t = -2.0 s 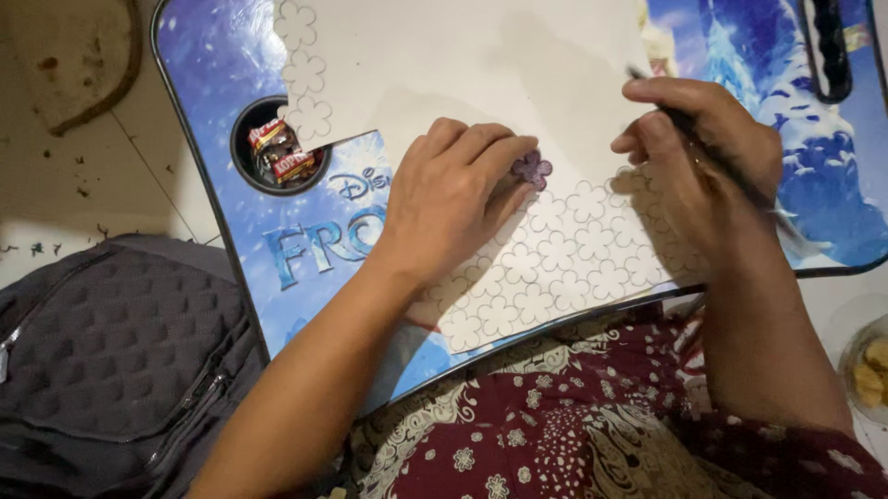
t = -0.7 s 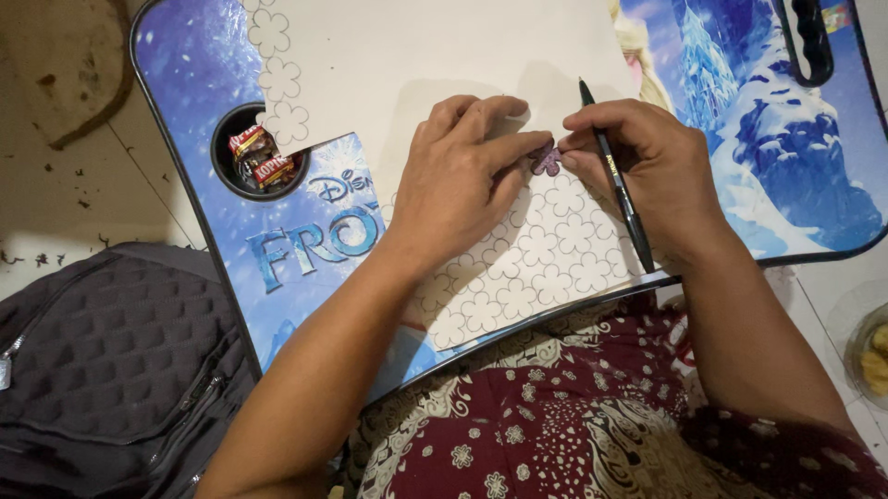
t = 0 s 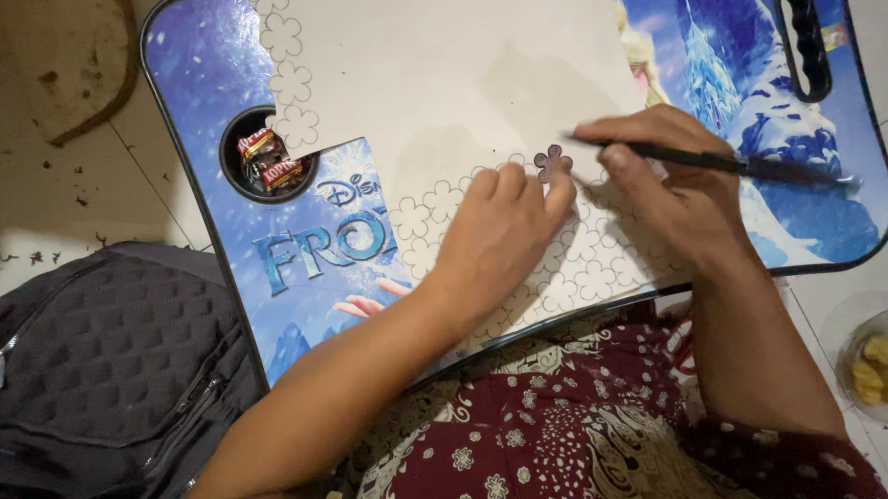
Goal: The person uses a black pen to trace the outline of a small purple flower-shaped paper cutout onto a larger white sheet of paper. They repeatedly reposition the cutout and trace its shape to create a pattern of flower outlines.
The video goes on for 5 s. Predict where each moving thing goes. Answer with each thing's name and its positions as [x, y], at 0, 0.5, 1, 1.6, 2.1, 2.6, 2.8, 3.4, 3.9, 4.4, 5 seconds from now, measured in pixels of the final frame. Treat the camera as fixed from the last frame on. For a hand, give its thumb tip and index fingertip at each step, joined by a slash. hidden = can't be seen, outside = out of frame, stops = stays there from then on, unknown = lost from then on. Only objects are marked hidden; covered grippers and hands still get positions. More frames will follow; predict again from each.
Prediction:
black pen: [710, 161] [619, 120] [624, 113] [641, 102] [663, 103] [669, 102] [665, 105] [661, 111] [655, 119] [656, 129] [663, 126]
left hand: [546, 213]/[554, 168] [574, 243]/[523, 229] [572, 244]/[524, 206] [568, 239]/[541, 170] [549, 179]/[545, 169] [545, 177]/[538, 175] [533, 181]/[531, 182] [540, 171]/[541, 162] stops
right hand: [603, 143]/[585, 131] [541, 167]/[543, 159] [541, 149]/[545, 143] [554, 135]/[557, 131] [574, 129]/[577, 130] [578, 126]/[579, 123] [575, 134]/[573, 134] [575, 144]/[579, 144] [572, 156]/[574, 150] [561, 154]/[564, 155] [566, 157]/[563, 161]

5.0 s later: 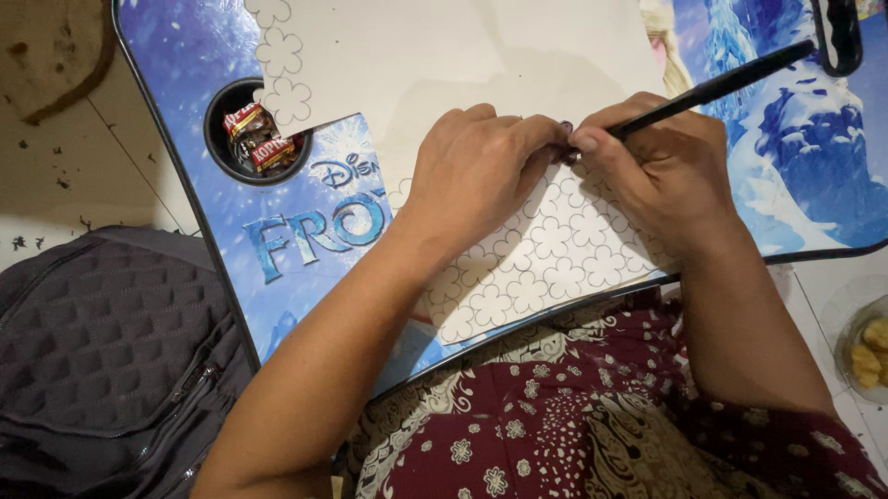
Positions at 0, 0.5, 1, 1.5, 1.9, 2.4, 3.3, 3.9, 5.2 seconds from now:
black pen: [691, 98] [733, 132] [676, 145] [672, 144] [673, 148] [667, 147] [706, 79] [715, 72] [753, 71]
purple flower-shaped paper cutout: [566, 143] [592, 135] [625, 129] [625, 125] [623, 128] [627, 129] [598, 131] [598, 131] [611, 121]
left hand: [555, 151]/[553, 143] [585, 158]/[575, 125] [596, 138]/[617, 108] [611, 137]/[617, 111] [596, 140]/[614, 111] [606, 146]/[616, 128] [594, 203]/[582, 176] [588, 202]/[598, 148] [606, 157]/[595, 144]
right hand: [582, 133]/[579, 138] [670, 88]/[663, 67] [644, 122]/[653, 90] [642, 124]/[651, 91] [639, 127]/[650, 97] [638, 125]/[648, 97] [606, 133]/[610, 120] [608, 104]/[608, 97] [651, 101]/[656, 100]

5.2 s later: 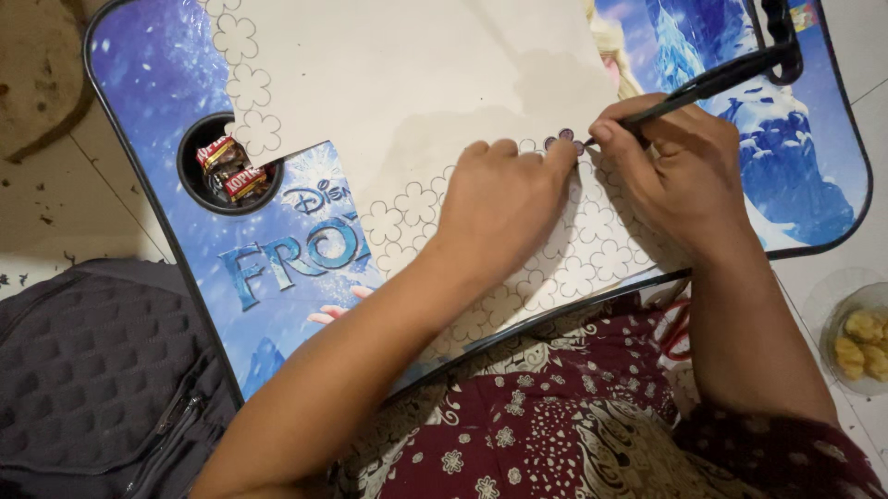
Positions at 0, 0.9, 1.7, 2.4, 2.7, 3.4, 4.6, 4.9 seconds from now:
black pen: [688, 94] [674, 116] [663, 128] [673, 115] [652, 116] [700, 157] [646, 117] [644, 108]
purple flower-shaped paper cutout: [565, 144] [569, 153] [560, 151] [554, 152] [550, 154] [589, 146] [618, 101] [616, 101]
left hand: [563, 178]/[552, 165] [556, 156]/[549, 149] [555, 155]/[546, 149] [534, 211]/[551, 163] [531, 214]/[544, 183] [581, 167]/[572, 144] [594, 120]/[605, 89] [594, 118]/[598, 98]
right hand: [600, 124]/[605, 123] [583, 154]/[586, 147] [572, 156]/[574, 147] [572, 137]/[571, 138] [555, 138]/[555, 136] [652, 128]/[655, 105] [633, 106]/[646, 73] [639, 98]/[648, 65]

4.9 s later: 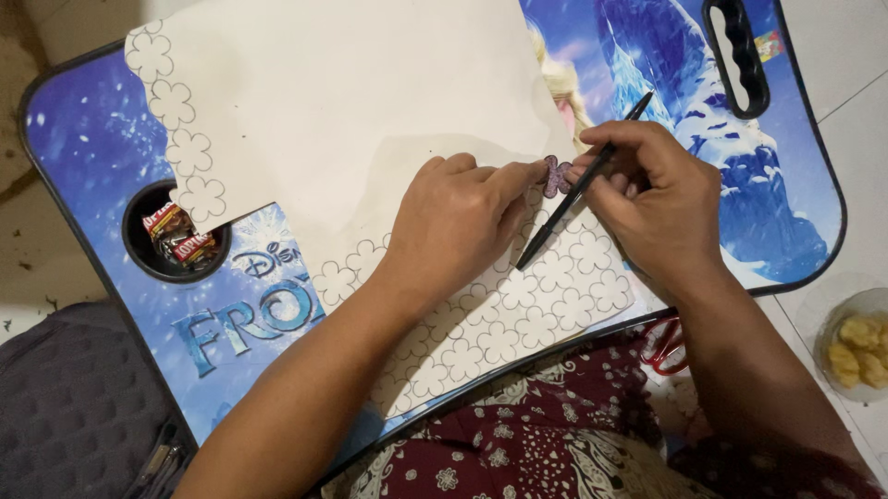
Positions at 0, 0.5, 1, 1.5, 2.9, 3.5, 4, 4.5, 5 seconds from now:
black pen: [586, 180] [583, 181] [583, 180] [580, 181] [655, 140] [625, 123] [627, 116] [645, 105] [661, 103]
purple flower-shaped paper cutout: [555, 176] [556, 177] [557, 177] [556, 178] [542, 169] [534, 169] [531, 171] [530, 162] [533, 158]
left hand: [531, 197]/[534, 176] [534, 200]/[540, 175] [534, 200]/[537, 179] [546, 189]/[531, 184] [532, 259]/[519, 219] [527, 244]/[539, 189] [527, 253]/[530, 194] [534, 228]/[531, 167] [551, 217]/[530, 164]
right hand: [581, 168]/[586, 138] [585, 171]/[588, 139] [590, 173]/[590, 139] [588, 174]/[587, 139] [560, 175]/[549, 168] [542, 160]/[540, 150] [534, 146]/[529, 147] [548, 131]/[544, 132] [566, 130]/[563, 131]

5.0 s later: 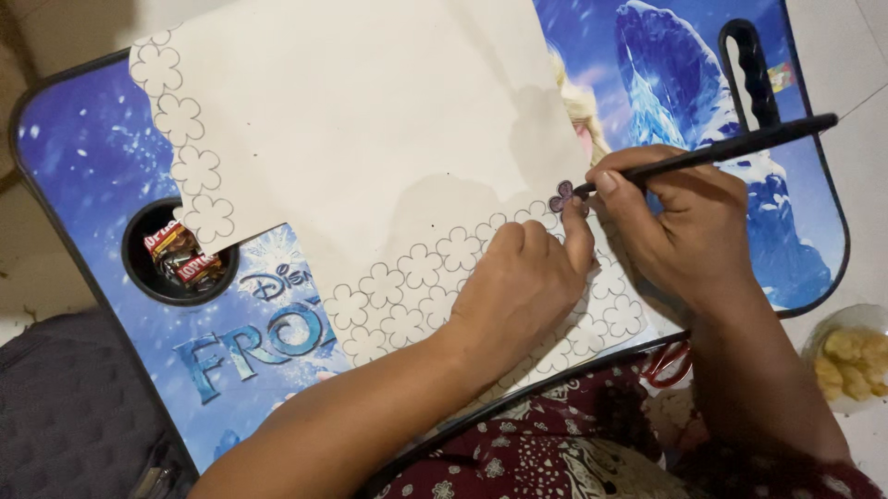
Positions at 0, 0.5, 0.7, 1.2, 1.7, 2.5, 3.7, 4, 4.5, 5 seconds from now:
black pen: [705, 155] [714, 164] [711, 169] [716, 184] [716, 189] [706, 207] [700, 236] [531, 242] [328, 250] [326, 247]
purple flower-shaped paper cutout: [566, 198] [582, 201] [580, 200] [582, 203] [582, 201] [579, 205] [273, 296] [288, 298] [256, 267] [254, 257]
left hand: [583, 258]/[562, 204] [562, 219]/[554, 210] [571, 212]/[555, 204] [574, 214]/[562, 201] [568, 215]/[553, 204] [569, 217]/[554, 207] [254, 293]/[250, 274] [277, 290]/[277, 280] [217, 290]/[205, 282] [239, 283]/[211, 279]
right hand: [604, 175]/[599, 174] [615, 181]/[611, 180] [613, 183]/[607, 182] [615, 200]/[610, 201] [610, 198]/[605, 196] [595, 215]/[590, 213] [650, 179]/[645, 174] [470, 224]/[460, 202] [300, 282]/[266, 238] [298, 274]/[267, 232]

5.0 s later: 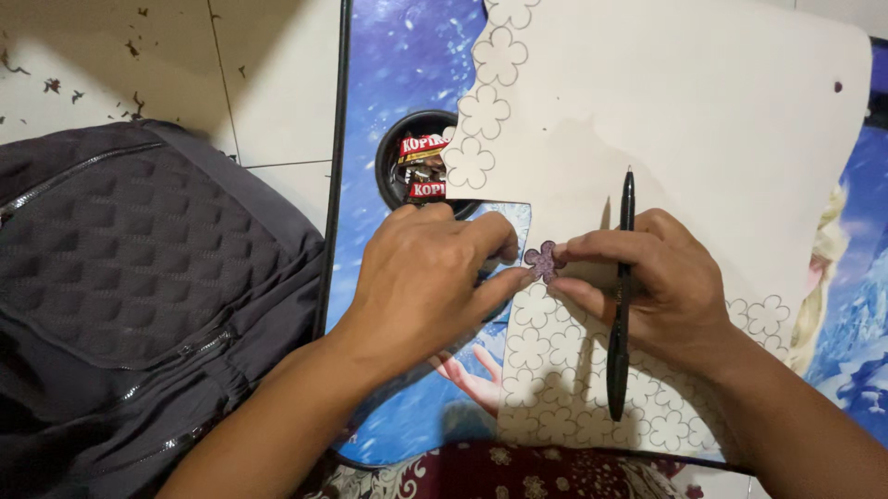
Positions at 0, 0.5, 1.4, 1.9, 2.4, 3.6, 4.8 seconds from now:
black pen: [623, 294] [621, 295] [709, 323] [639, 295] [649, 288] [654, 281] [690, 282]
purple flower-shaped paper cutout: [544, 261] [539, 265] [540, 266] [527, 269] stops
left hand: [525, 279]/[498, 258] [522, 281]/[500, 257] [533, 333]/[524, 315] [426, 357]/[491, 347] [481, 339]/[491, 336] [490, 331]/[505, 309] [504, 321]/[517, 285]
right hand: [554, 290]/[573, 248] [554, 281]/[572, 250] [593, 318]/[573, 287] [526, 310]/[522, 290] [527, 291]/[525, 270] [527, 279]/[523, 260] [566, 272]/[570, 261]

